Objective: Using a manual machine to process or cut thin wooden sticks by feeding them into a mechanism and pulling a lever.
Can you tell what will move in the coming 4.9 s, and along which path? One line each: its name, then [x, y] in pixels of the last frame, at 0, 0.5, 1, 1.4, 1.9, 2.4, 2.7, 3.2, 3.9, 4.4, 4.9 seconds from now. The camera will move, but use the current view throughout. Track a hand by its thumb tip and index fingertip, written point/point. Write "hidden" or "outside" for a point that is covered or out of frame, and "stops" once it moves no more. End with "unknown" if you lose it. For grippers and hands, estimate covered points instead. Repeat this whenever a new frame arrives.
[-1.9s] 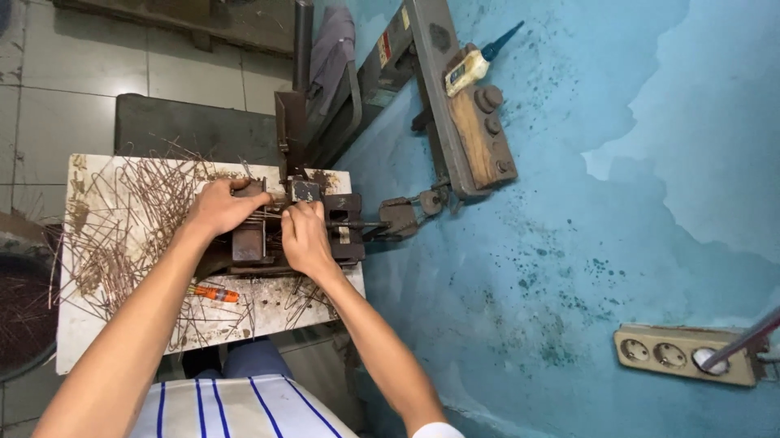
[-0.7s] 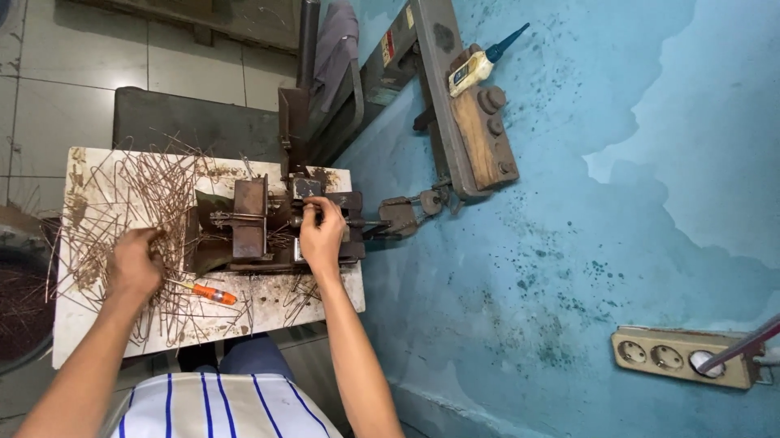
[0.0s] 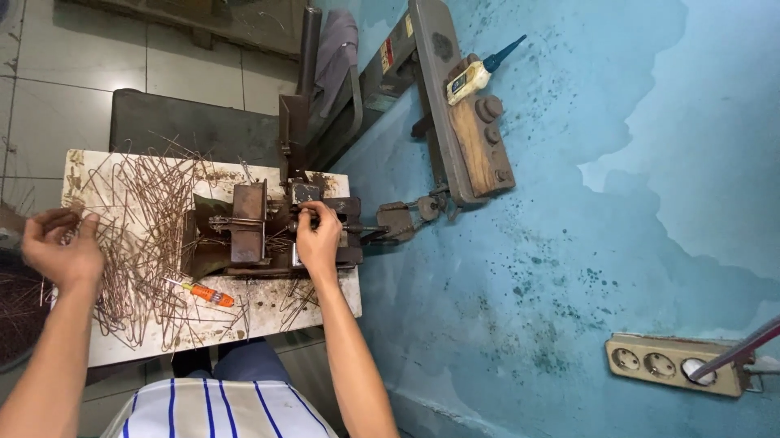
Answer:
metal shaft with crank handle: [355, 227] [354, 229] [354, 228] [354, 229] [354, 229] [359, 230] [366, 233] [372, 232] [362, 231] stops
thin bent copper-colored stick: hidden hidden hidden hidden [158, 191] [252, 226] [259, 226] [264, 223] stops
left hand: [74, 215]/[57, 212] [116, 219]/[127, 205] [136, 215]/[138, 203] [147, 212]/[155, 201] [152, 208]/[162, 192] [233, 228]/[235, 198] [231, 201]/[226, 180] [237, 240]/[231, 209] [240, 257]/[254, 229] [246, 245]/[251, 231] [260, 249]/[252, 223]
right hand: [308, 213]/[298, 210] [305, 212]/[296, 211] [305, 211]/[296, 210] [305, 212]/[296, 209] [305, 214]/[295, 210] [249, 231]/[249, 223] [306, 229]/[308, 227] [321, 226]/[320, 229] [306, 226]/[307, 228] [286, 251]/[292, 253] [239, 321]/[252, 279]

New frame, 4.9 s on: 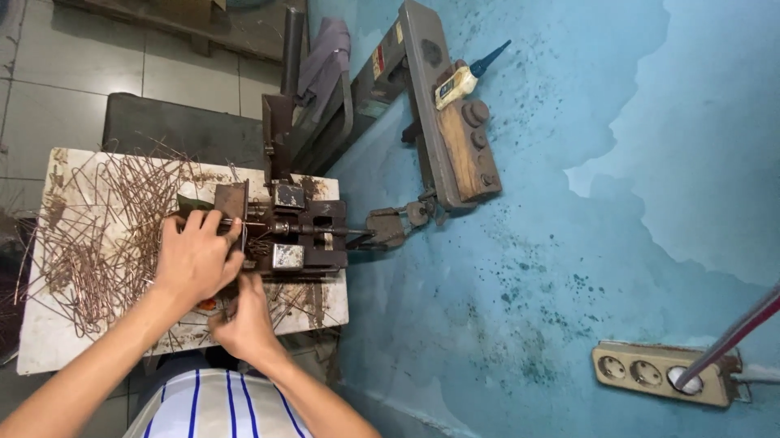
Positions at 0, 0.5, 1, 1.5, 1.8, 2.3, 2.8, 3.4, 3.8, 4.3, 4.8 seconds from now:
hinged metal clamp lever: [285, 97] [285, 97] [285, 97] [285, 97] [285, 97] [285, 97] [285, 97] [285, 97] [285, 97] [285, 97] [292, 113]
left hand: [241, 249]/[234, 223] [253, 267]/[241, 220] [252, 264]/[177, 206] [253, 263]/[260, 226] [255, 263]/[256, 231] [254, 261]/[255, 230] [254, 261]/[247, 219] [256, 262]/[249, 220] [253, 258]/[246, 219] [259, 184]/[236, 179] [301, 126]/[299, 125]
right hand: [214, 321]/[230, 279] [272, 243]/[273, 224] [267, 224]/[267, 224] [264, 229]/[266, 227] [352, 221]/[387, 228] [362, 208]/[362, 228] [345, 225]/[366, 232] [341, 229]/[369, 238] stops

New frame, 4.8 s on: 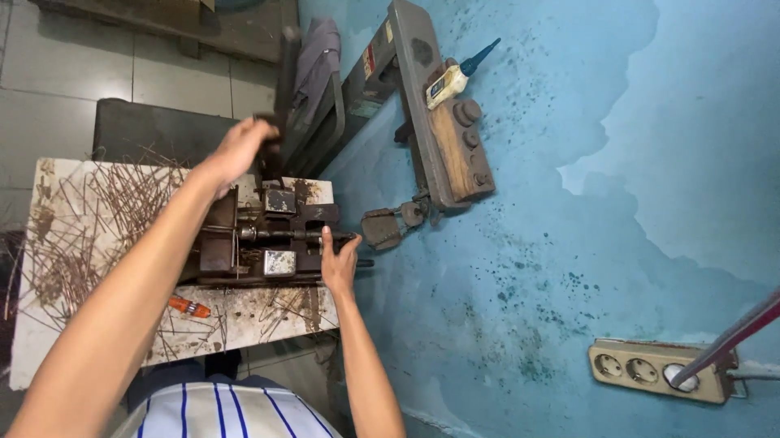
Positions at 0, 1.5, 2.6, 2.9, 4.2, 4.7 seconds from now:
hinged metal clamp lever: [275, 118] [284, 256] stops
metal shaft with crank handle: [312, 235] [331, 236] [324, 238] [333, 231] [333, 232] [331, 238]
left hand: [284, 132]/[283, 130] [308, 324]/[297, 324] stops
right hand: [327, 229]/[359, 238] [354, 314]/[366, 312] [348, 315]/[353, 281] [399, 221]/[406, 235] [391, 189]/[393, 179] [348, 243]/[344, 223]

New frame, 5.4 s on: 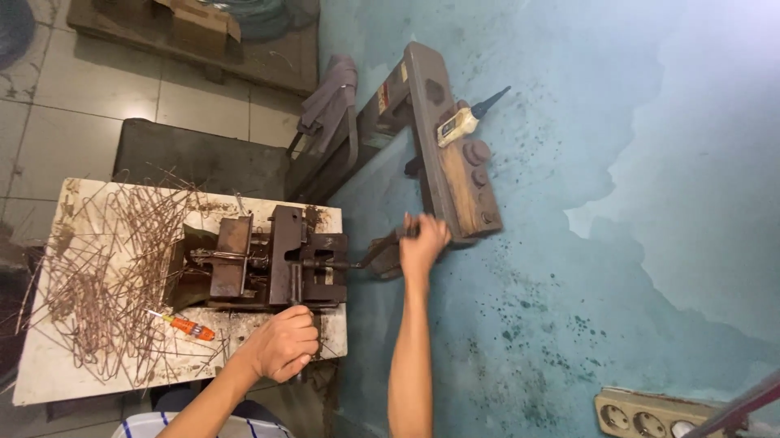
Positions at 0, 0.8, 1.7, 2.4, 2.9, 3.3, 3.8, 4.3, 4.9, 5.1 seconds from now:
hinged metal clamp lever: [294, 285] [292, 282] [293, 289] [293, 285] [296, 185] [292, 139] stops
left hand: [309, 357]/[299, 357] [304, 360]/[298, 356] [296, 310]/[295, 258] [266, 308]/[280, 258] [291, 187]/[291, 188] [273, 135]/[271, 168] [258, 220]/[255, 206] [241, 203]/[240, 193] [159, 294]/[140, 268] [148, 289]/[116, 273]
right hand: [409, 217]/[413, 236] [378, 349]/[372, 337] [389, 294]/[398, 308] [335, 303]/[347, 277] [352, 280]/[354, 280] [356, 258]/[360, 263] [374, 258]/[361, 269] [378, 258]/[364, 263] [378, 257]/[366, 271] [377, 257]/[364, 270]

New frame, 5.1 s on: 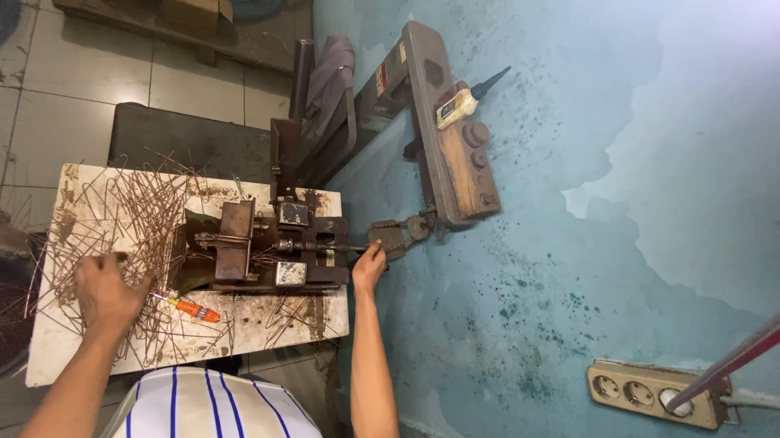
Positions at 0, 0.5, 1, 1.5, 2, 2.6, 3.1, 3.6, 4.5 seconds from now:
thin bent copper-colored stick: hidden hidden hidden [157, 243] [192, 226] [252, 238] [258, 241] [250, 244] [259, 239]
left hand: [156, 276]/[124, 260] [141, 303]/[133, 292] [142, 272]/[141, 262] [161, 255]/[160, 253] [181, 235]/[181, 221] [225, 243]/[230, 233] [221, 246]/[229, 234] [224, 247]/[231, 231] [231, 262]/[241, 237]
right hand: [380, 241]/[367, 254] [381, 241]/[367, 256] [380, 242]/[366, 245] [381, 241]/[369, 240] [373, 240]/[374, 246] [314, 240]/[320, 222] [290, 245]/[284, 238] [281, 254]/[273, 251] [294, 244]/[283, 238]

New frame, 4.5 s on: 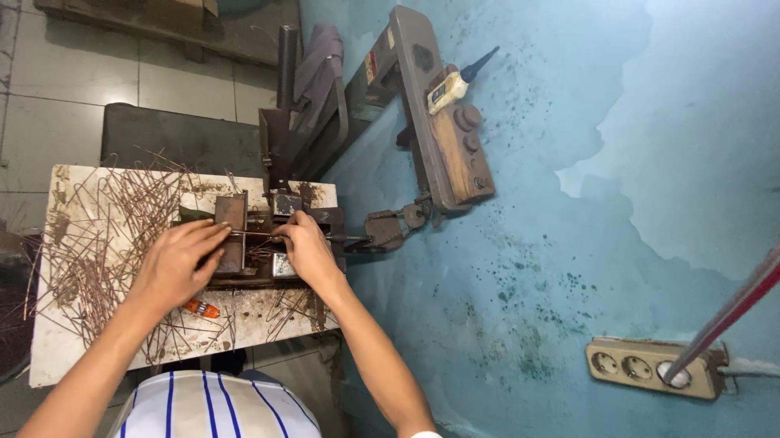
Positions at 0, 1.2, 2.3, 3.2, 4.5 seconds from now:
left hand: [221, 257]/[231, 232] [222, 265]/[231, 254] [244, 279]/[252, 233] [240, 275]/[248, 242] [257, 277]/[256, 237]
right hand: [286, 237]/[275, 231] [241, 295]/[251, 267] [370, 232]/[389, 240] [365, 235]/[359, 249] [346, 239]/[366, 245]

